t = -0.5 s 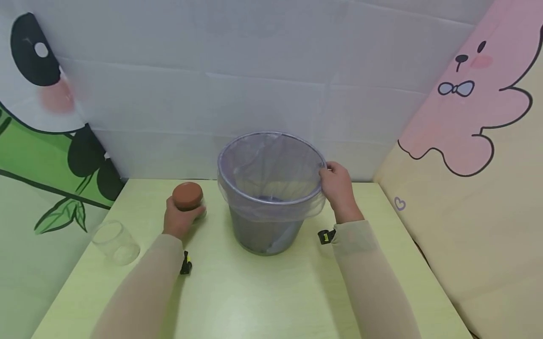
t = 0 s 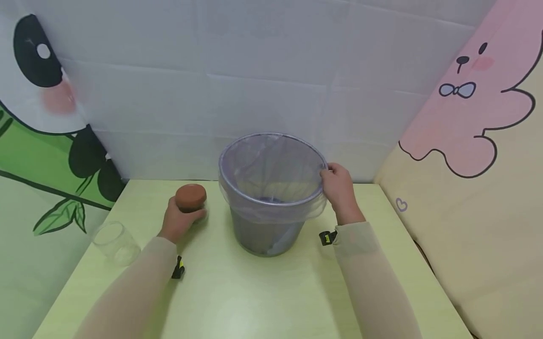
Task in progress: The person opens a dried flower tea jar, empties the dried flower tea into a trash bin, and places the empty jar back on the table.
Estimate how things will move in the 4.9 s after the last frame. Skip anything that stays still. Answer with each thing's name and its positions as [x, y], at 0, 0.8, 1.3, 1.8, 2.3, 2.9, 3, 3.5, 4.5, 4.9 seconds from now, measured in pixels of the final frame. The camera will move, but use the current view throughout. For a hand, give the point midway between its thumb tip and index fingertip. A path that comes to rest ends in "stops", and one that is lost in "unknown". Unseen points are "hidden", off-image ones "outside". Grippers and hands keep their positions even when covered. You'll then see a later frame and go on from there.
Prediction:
clear screw-top jar of dried flower tea: [193, 209] [199, 215] [199, 222] [200, 227] [209, 236] [225, 247] [226, 248] [234, 255] stops
brown jar lid: [191, 197] [198, 201] [197, 207] [199, 210] [211, 219] [232, 236] [233, 238] [241, 245] stops
left hand: [187, 202] [193, 206] [194, 212] [197, 216] [207, 226] [227, 242] [229, 244] [234, 250] stops
right hand: [315, 168] [315, 168] [314, 168] [314, 168] [315, 168] [315, 169] [315, 169] [315, 169] [320, 161] [331, 168]

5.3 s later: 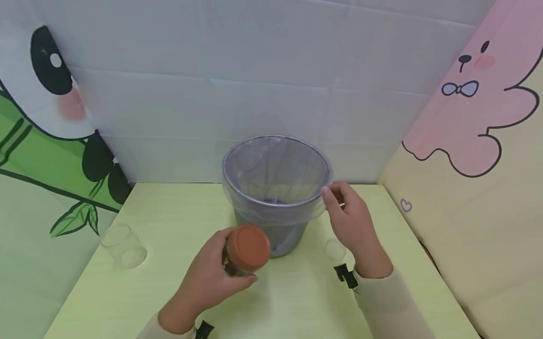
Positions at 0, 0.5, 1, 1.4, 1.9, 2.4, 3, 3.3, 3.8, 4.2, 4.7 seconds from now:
clear screw-top jar of dried flower tea: [242, 256] [249, 257] [252, 258] [253, 258] [251, 258] [254, 260] [250, 267] [248, 261] [250, 259] [248, 265] [250, 259]
brown jar lid: [250, 247] [258, 249] [263, 247] [265, 246] [271, 240] [273, 241] [266, 253] [264, 248] [267, 247] [267, 258] [268, 241]
left hand: [242, 252] [249, 255] [254, 254] [255, 257] [250, 255] [251, 256] [251, 260] [246, 255] [249, 255] [252, 259] [247, 254]
right hand: [316, 191] [272, 221] [247, 238] [247, 237] [255, 231] [254, 230] [244, 244] [240, 239] [244, 241] [239, 253] [247, 234]

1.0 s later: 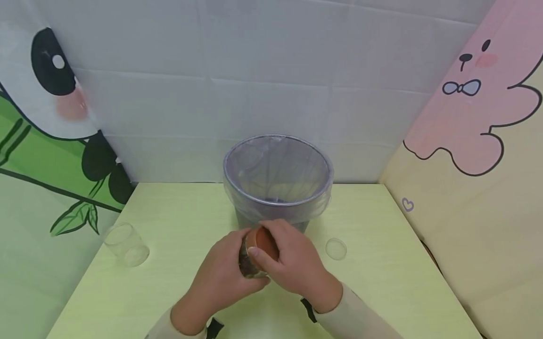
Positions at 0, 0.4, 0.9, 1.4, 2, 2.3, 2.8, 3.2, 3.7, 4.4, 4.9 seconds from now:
brown jar lid: [264, 246] [265, 245] [272, 239] [274, 239] [267, 252] [264, 246] [268, 245] [268, 257] [269, 239] [266, 248] [266, 239]
left hand: [254, 253] [256, 256] [251, 254] [251, 255] [251, 258] [247, 253] [249, 254] [252, 258] [247, 253] [245, 254] [242, 251]
right hand: [248, 236] [248, 236] [255, 230] [254, 229] [244, 243] [241, 237] [244, 240] [240, 251] [248, 233] [240, 243] [246, 230]

